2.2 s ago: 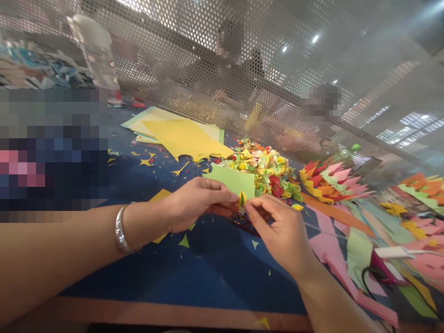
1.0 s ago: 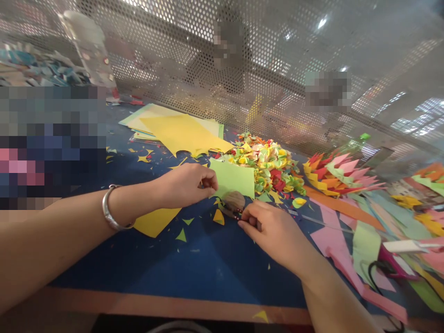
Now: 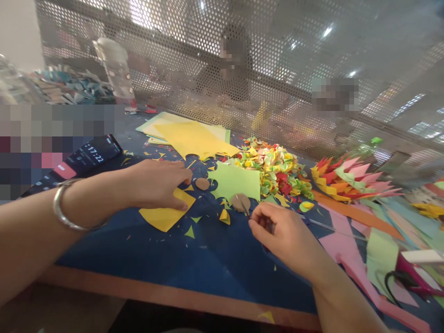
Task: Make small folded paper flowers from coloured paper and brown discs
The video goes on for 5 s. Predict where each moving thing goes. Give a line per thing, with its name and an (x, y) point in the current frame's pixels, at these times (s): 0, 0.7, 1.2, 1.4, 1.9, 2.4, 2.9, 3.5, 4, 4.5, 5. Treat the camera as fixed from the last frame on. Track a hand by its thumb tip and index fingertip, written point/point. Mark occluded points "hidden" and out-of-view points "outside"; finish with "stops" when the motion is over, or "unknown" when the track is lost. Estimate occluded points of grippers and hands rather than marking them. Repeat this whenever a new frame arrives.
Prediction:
small yellow paper sheet: (167, 209) (198, 191) (213, 210) (216, 213) (212, 195) (213, 193) (213, 196) (214, 203) (213, 207) (212, 209) (211, 212)
dark red thread snips: (267, 224) (277, 193) (249, 200) (250, 199) (253, 199) (247, 205) (246, 205) (246, 206) (244, 209) stops
left hand: (188, 200)/(185, 188) (213, 181)/(211, 159) (236, 207)/(229, 187) (237, 210)/(233, 213) (231, 194)/(229, 195) (231, 197)/(231, 199) (231, 201)/(231, 201) (231, 200)/(229, 207) (232, 204)/(228, 210) (231, 209)/(231, 212) (233, 209)/(233, 216)
right hand: (253, 222)/(258, 232) (264, 198)/(271, 199) (236, 206)/(239, 211) (241, 204)/(241, 210) (251, 203)/(251, 217) (244, 209)/(248, 223) (244, 210)/(251, 227) (245, 211)/(252, 229) (243, 213)/(252, 233) stops

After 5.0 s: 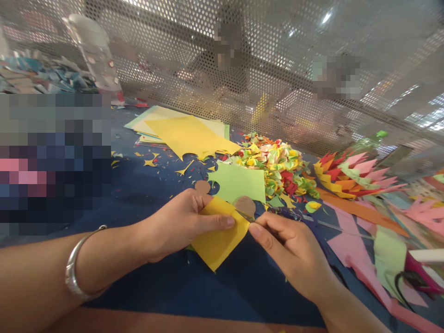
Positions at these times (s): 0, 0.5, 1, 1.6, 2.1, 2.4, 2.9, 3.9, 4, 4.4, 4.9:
small yellow paper sheet: (218, 233) (218, 233) (221, 235) (224, 241) (224, 247) (226, 251) (225, 259) (223, 269) (223, 268) (222, 266) (175, 209)
dark red thread snips: (252, 220) (253, 222) (252, 223) (252, 223) (251, 225) (251, 226) (249, 229) (246, 231) (246, 230) (261, 235) (265, 211)
left hand: (242, 223)/(240, 229) (240, 219)/(237, 230) (239, 225)/(237, 232) (245, 228)/(240, 240) (247, 231)/(243, 243) (249, 234)/(247, 247) (251, 240)/(249, 251) (252, 248)/(243, 261) (251, 248)/(242, 261) (253, 247)/(245, 261) (200, 192)/(208, 186)
right hand: (251, 225)/(262, 248) (251, 226)/(262, 249) (250, 227)/(262, 250) (250, 229)/(265, 250) (249, 231)/(263, 252) (249, 231)/(264, 252) (247, 238)/(264, 256) (243, 238)/(255, 255) (243, 237)/(255, 255) (244, 232)/(255, 254) (259, 214)/(265, 232)

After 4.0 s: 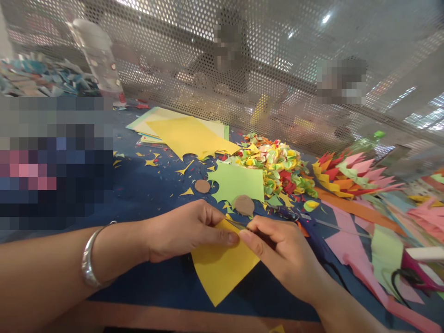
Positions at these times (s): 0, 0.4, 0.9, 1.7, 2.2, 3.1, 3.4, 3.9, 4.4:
small yellow paper sheet: (222, 261) (221, 259) (175, 207) (169, 198) stops
dark red thread snips: (245, 228) (259, 232) (263, 209) (262, 209) (259, 210) (259, 228) (253, 224) (253, 224) hidden
thin yellow paper strip: hidden hidden (242, 230) (242, 230) (242, 230) (248, 212) stops
left hand: (249, 243)/(241, 257) (251, 242)/(243, 257) (200, 191)/(208, 185) (218, 209)/(224, 214) (226, 213)/(222, 221) (225, 198)/(230, 201) (230, 204)/(235, 208) (237, 210)/(228, 218) (253, 210)/(254, 221)
right hand: (241, 234)/(254, 251) (243, 229)/(253, 250) (257, 211)/(263, 229) (254, 211)/(263, 227) (252, 213)/(262, 227) (250, 227)/(261, 225) (252, 226)/(252, 217) (263, 220)/(260, 217) (252, 225)/(247, 221)

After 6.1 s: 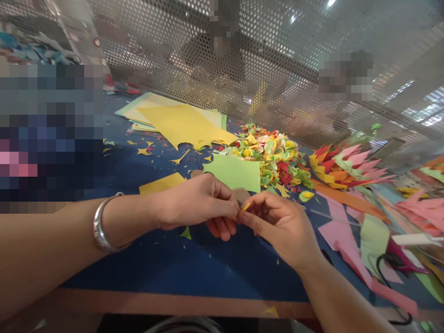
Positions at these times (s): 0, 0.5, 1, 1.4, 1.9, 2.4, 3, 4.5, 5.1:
thin yellow paper strip: (246, 206) (247, 208) (248, 209) (245, 212) (238, 199) (233, 179) (237, 188) (238, 194) (234, 185)
thin blue paintbrush: hidden hidden hidden hidden hidden hidden hidden (312, 248) (293, 188)
left hand: (244, 217)/(238, 228) (248, 218)/(239, 229) (245, 224)/(236, 226) (242, 223)/(236, 228) (244, 217)/(246, 204) (238, 186)/(230, 181) (241, 195)/(235, 192) (241, 201)/(236, 198) (241, 192)/(233, 189)
right hand: (237, 217)/(243, 214) (237, 218)/(246, 214) (237, 218)/(245, 216) (238, 216)/(248, 217) (243, 208)/(250, 213) (289, 199)/(290, 204) (282, 222)/(282, 225) (324, 251)/(329, 244) (313, 185)/(309, 184)

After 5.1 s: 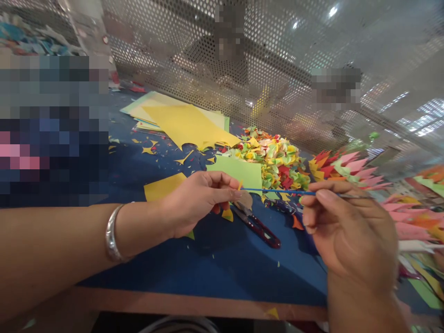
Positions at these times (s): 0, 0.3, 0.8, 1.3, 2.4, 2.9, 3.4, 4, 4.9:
thin yellow paper strip: (240, 187) (245, 193) (247, 205) (242, 206) (244, 209) (245, 214) stops
thin blue paintbrush: (298, 192) (290, 191) (289, 195) (287, 199) (286, 202) (286, 206) (286, 210) (284, 214) (285, 214)
left hand: (247, 194)/(239, 191) (254, 201)/(244, 195) (244, 172)/(245, 196) (250, 187)/(244, 205) (253, 201)/(243, 207) (255, 206)/(247, 211) (254, 213)/(248, 218) (252, 206)/(250, 203) (253, 209)/(249, 211)
right hand: (318, 191)/(314, 189) (302, 189)/(298, 188) (302, 192)/(298, 192) (299, 197)/(293, 196) (292, 198)/(288, 207) (288, 199)/(286, 213) (288, 205)/(286, 215) (287, 208)/(285, 221) (284, 209)/(280, 216)

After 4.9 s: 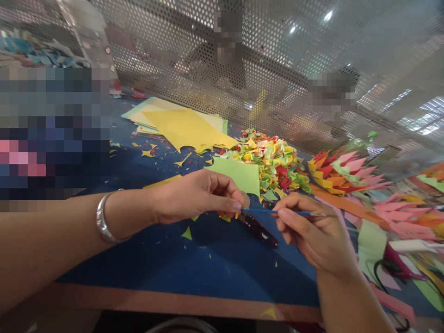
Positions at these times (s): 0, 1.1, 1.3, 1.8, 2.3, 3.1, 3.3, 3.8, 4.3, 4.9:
thin yellow paper strip: (237, 215) hidden hidden (237, 189) (237, 189) (237, 187) (237, 188) (233, 185) (233, 178) (232, 180)
thin blue paintbrush: (279, 213) (292, 202) (293, 202) (291, 203) (292, 207) (291, 224) (293, 226) (286, 229) (291, 233) (287, 235)
left hand: (246, 208)/(243, 210) (239, 188)/(232, 186) (238, 189)/(233, 185) (240, 192)/(236, 186) (243, 198)/(239, 183) (239, 188)/(237, 175) (237, 188)/(240, 176) (239, 182)/(233, 171) (235, 180)/(229, 165) (236, 181)/(234, 174)
right hand: (278, 208)/(275, 215) (296, 195)/(292, 207) (296, 197)/(292, 208) (292, 197)/(287, 210) (291, 203)/(286, 218) (281, 220)/(280, 225) (282, 222)/(279, 225) (276, 222)/(273, 226) (278, 223)/(275, 229) (273, 222)/(270, 231)

